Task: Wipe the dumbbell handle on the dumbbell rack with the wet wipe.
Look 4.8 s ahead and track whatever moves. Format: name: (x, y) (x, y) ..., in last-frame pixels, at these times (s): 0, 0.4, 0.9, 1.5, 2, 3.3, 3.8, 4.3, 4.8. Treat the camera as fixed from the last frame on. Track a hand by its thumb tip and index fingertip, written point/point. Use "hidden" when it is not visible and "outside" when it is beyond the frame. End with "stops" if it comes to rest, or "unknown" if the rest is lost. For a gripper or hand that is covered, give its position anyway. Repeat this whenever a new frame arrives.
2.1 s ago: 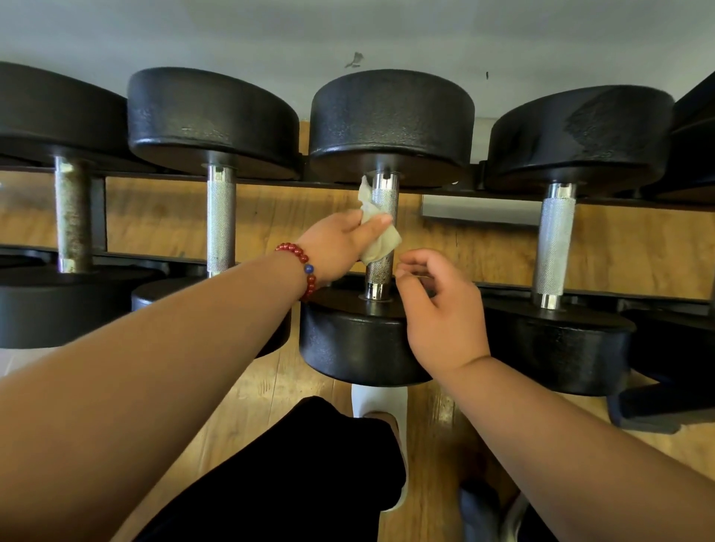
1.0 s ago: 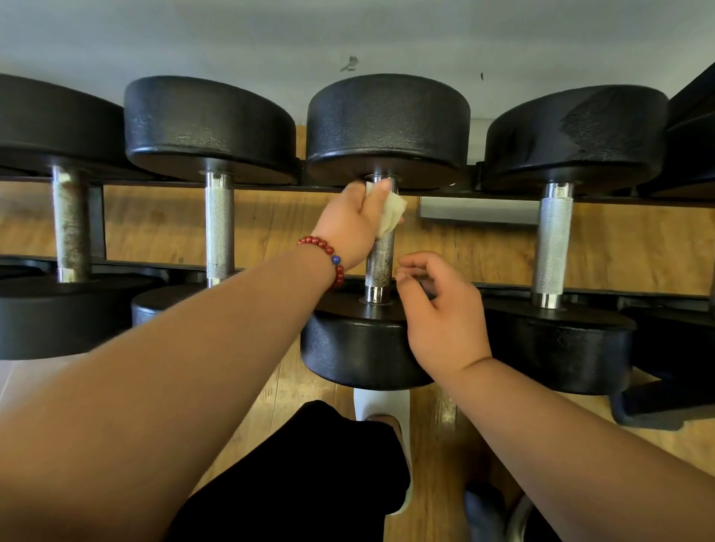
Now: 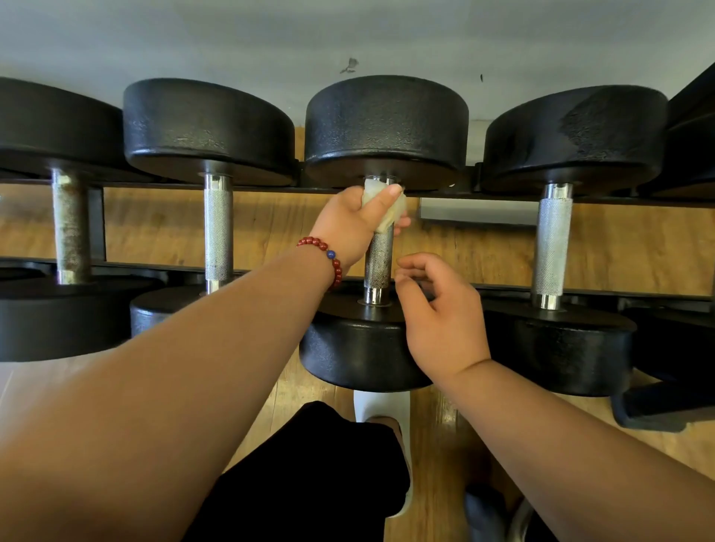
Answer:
white wet wipe: (385, 204) (387, 205) (387, 216) (384, 203) (386, 199) (372, 277) (369, 281) stops
left hand: (398, 186)/(398, 204) (401, 190)/(403, 212) (404, 199)/(403, 224) (403, 190)/(395, 213) (407, 178)/(397, 206) (403, 279)/(380, 292) (400, 283)/(374, 285) (386, 294)/(350, 298) (397, 290)/(369, 289)
right hand: (397, 273)/(392, 261) (398, 274)/(391, 263) (397, 274)/(390, 265) (398, 274)/(392, 264) (399, 274)/(391, 265) (397, 274)/(393, 271) (405, 293)/(395, 290) stops

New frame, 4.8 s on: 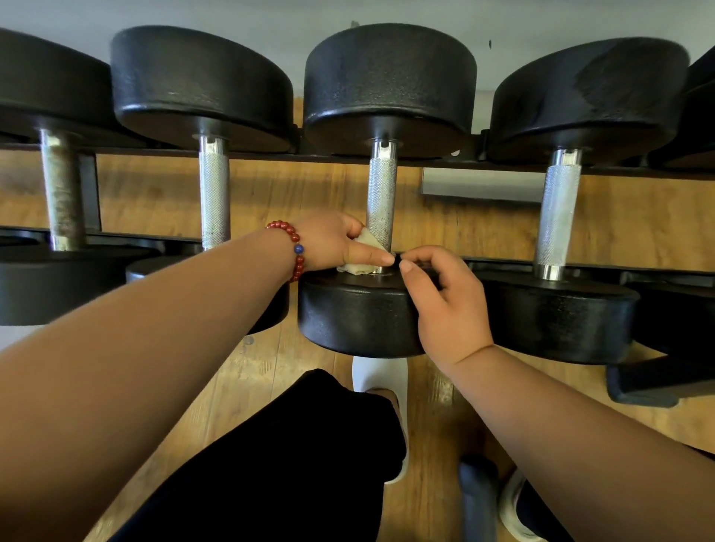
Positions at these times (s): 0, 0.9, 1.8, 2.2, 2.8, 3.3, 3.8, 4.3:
white wet wipe: (364, 251) (377, 224) (402, 201) (397, 188) (400, 178) (366, 175) (376, 185) (394, 169)
left hand: (397, 259)/(368, 258) (406, 214)/(374, 210) (409, 189)/(392, 196) (389, 190)/(394, 184) (398, 157)/(399, 170) (400, 186)/(383, 161) (367, 216)/(373, 155) (379, 232)/(403, 197)

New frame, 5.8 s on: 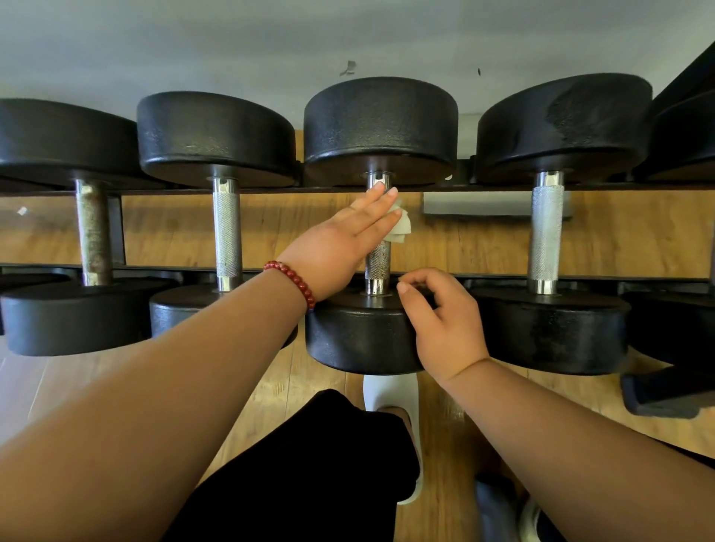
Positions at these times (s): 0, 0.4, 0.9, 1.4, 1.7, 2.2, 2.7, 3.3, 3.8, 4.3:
white wet wipe: (395, 222) (381, 229) (357, 280) (261, 248) (59, 185) outside outside outside (135, 232) (177, 245)
left hand: (349, 245)/(399, 200) (333, 251)/(379, 196) (311, 295)/(354, 222) (224, 277)/(241, 189) (7, 238)/(28, 100) outside outside outside (102, 246)/(135, 189) (155, 251)/(181, 213)
right hand: (402, 283)/(395, 283) (399, 281)/(401, 272) (396, 303)/(400, 268) (316, 263)/(324, 228) (109, 182)/(148, 143) outside outside outside/(19, 160) (160, 253)/(193, 235) (189, 270)/(226, 245)

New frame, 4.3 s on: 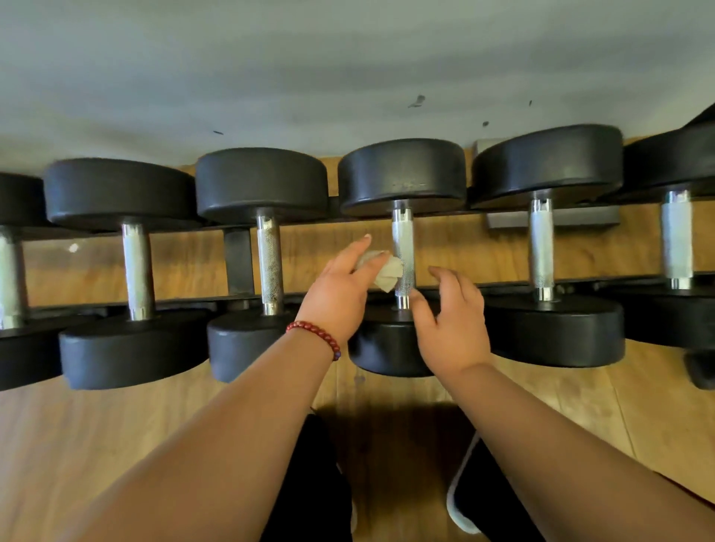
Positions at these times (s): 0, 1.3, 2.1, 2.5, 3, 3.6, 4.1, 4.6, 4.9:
white wet wipe: (382, 269) (416, 268) (399, 256) (391, 250) (392, 245) (394, 238) (390, 256) stops
left hand: (362, 277)/(384, 241) (373, 273)/(376, 262) (367, 281)/(378, 272) stops
right hand: (412, 290)/(427, 267) (416, 257)/(415, 240) (424, 281)/(393, 269) (427, 257)/(392, 243) (427, 262)/(389, 247) (428, 247)/(390, 229) (421, 264)/(387, 248) (419, 276)/(384, 264) (429, 277)/(390, 264)

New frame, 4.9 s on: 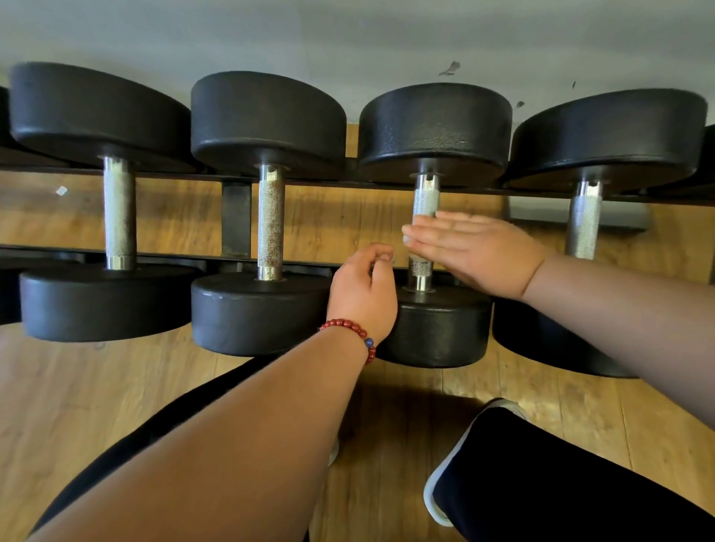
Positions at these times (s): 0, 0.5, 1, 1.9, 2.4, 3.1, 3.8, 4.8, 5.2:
white wet wipe: (412, 230) (414, 231) (415, 283) (428, 251) (436, 232) (436, 219) (442, 199) (445, 223) (445, 230)
right hand: (449, 257)/(409, 237) (446, 244)/(409, 223) (449, 275)/(409, 272) (439, 270)/(403, 259) (444, 219)/(441, 196) (443, 200)/(433, 204) (441, 187)/(447, 177) (435, 211)/(447, 205) (436, 217)/(447, 212)

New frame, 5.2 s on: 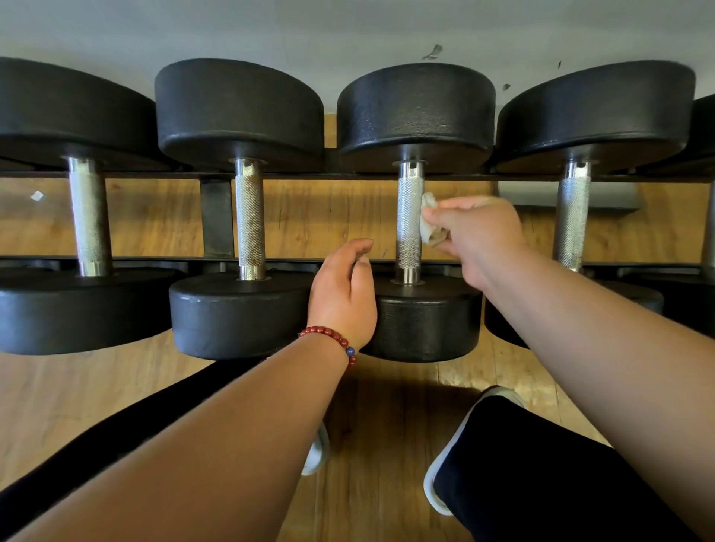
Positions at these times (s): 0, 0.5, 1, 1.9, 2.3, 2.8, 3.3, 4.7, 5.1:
white wet wipe: (430, 219) (432, 223) (433, 267) (431, 246) (431, 229) (429, 243) (409, 216) (409, 203) (397, 203)
right hand: (421, 206)/(432, 200) (420, 217)/(432, 210) (421, 265)/(425, 255) (420, 246)/(426, 237) (422, 230)/(427, 221) (420, 242)/(418, 232) (419, 211)/(407, 201) (420, 206)/(410, 192) (418, 211)/(400, 193)

